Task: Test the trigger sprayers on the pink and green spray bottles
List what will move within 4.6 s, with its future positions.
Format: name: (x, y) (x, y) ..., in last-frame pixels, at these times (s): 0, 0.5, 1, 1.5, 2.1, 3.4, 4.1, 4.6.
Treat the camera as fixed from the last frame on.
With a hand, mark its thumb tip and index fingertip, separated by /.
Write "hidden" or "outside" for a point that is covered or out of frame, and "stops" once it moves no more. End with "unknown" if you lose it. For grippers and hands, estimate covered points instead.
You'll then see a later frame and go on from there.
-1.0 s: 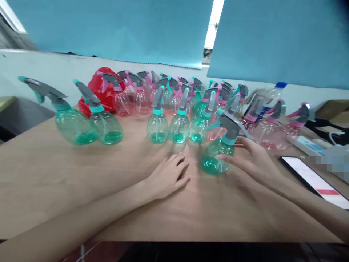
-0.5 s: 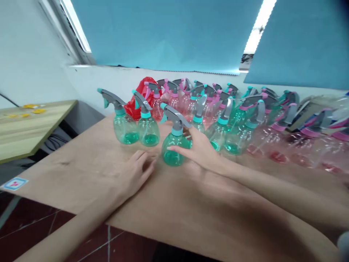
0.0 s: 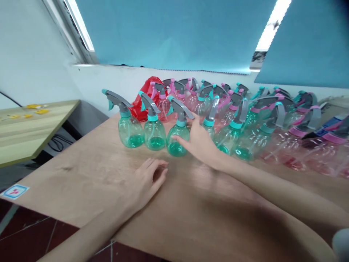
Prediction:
green spray bottle with grey trigger head: (179, 132) (180, 131) (180, 130) (180, 129) (180, 128) (186, 122) stops
green spray bottle with grey trigger head: (208, 128) (208, 128) (208, 128) (205, 129) (207, 135) (335, 197) (346, 186) outside
left hand: (164, 170)/(167, 167) (165, 169)/(166, 167) (171, 160)/(164, 153) (184, 147)/(166, 133) (183, 145)/(165, 133) (343, 247)/(294, 176) (273, 202)/(271, 175) (271, 198)/(269, 175)
right hand: (174, 137)/(186, 112) (176, 140)/(184, 118) (217, 135)/(219, 123) (196, 133)/(206, 126) (201, 140)/(208, 130) (334, 176)/(326, 157) unknown

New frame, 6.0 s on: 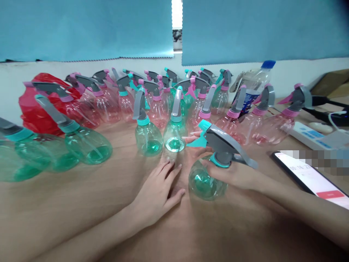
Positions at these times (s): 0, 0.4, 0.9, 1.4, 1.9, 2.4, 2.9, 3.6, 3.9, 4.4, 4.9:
green spray bottle with grey trigger head: (213, 170) (212, 171) (212, 171) (213, 171) (213, 172) (213, 171) (213, 171) (212, 172) (212, 175) (215, 184) (213, 181)

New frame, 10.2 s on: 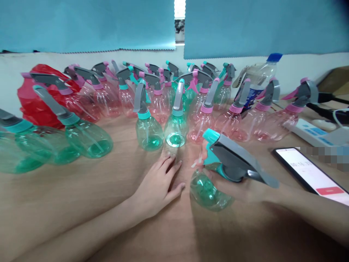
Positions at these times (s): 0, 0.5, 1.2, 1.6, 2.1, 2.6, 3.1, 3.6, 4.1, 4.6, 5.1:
green spray bottle with grey trigger head: (216, 177) (216, 177) (213, 177) (213, 176) (127, 162) (118, 139) (116, 136) (116, 130) stops
green spray bottle with grey trigger head: (148, 125) (148, 125) (148, 125) (148, 125) (148, 125) (148, 125) (148, 125) (148, 125) (146, 129) (147, 142) (180, 184)
left hand: (184, 185)/(181, 165) (184, 185)/(181, 163) (185, 184)/(181, 168) (174, 188)/(174, 170) (94, 191)/(105, 185) (92, 187)/(103, 184) (98, 186)/(106, 183) (102, 187)/(111, 182) (100, 183)/(108, 179) (102, 185)/(107, 182) (181, 214)/(177, 162)

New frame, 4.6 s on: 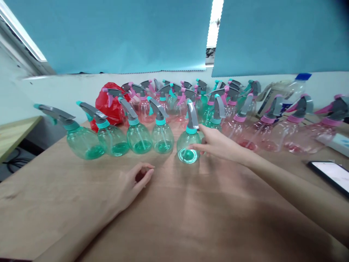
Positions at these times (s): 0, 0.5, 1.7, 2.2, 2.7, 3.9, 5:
green spray bottle with grey trigger head: (190, 140) (226, 174) (260, 156) (261, 154) stops
left hand: (153, 171)/(153, 171) (225, 202)/(219, 157) (220, 185)/(219, 163) stops
right hand: (188, 147)/(190, 135) (244, 192)/(222, 167) (247, 148)/(235, 136) unknown

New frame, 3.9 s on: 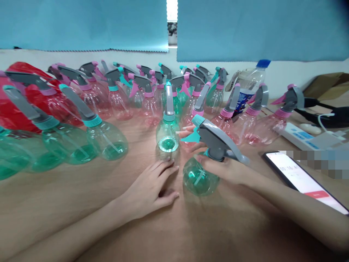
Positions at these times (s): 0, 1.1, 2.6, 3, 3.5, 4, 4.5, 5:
right hand: (199, 159)/(185, 146) (198, 159)/(181, 134) (199, 159)/(185, 148) (198, 159)/(178, 135) (200, 161)/(177, 133) (200, 162)/(178, 134) (201, 161)/(181, 140) (201, 161)/(184, 146)

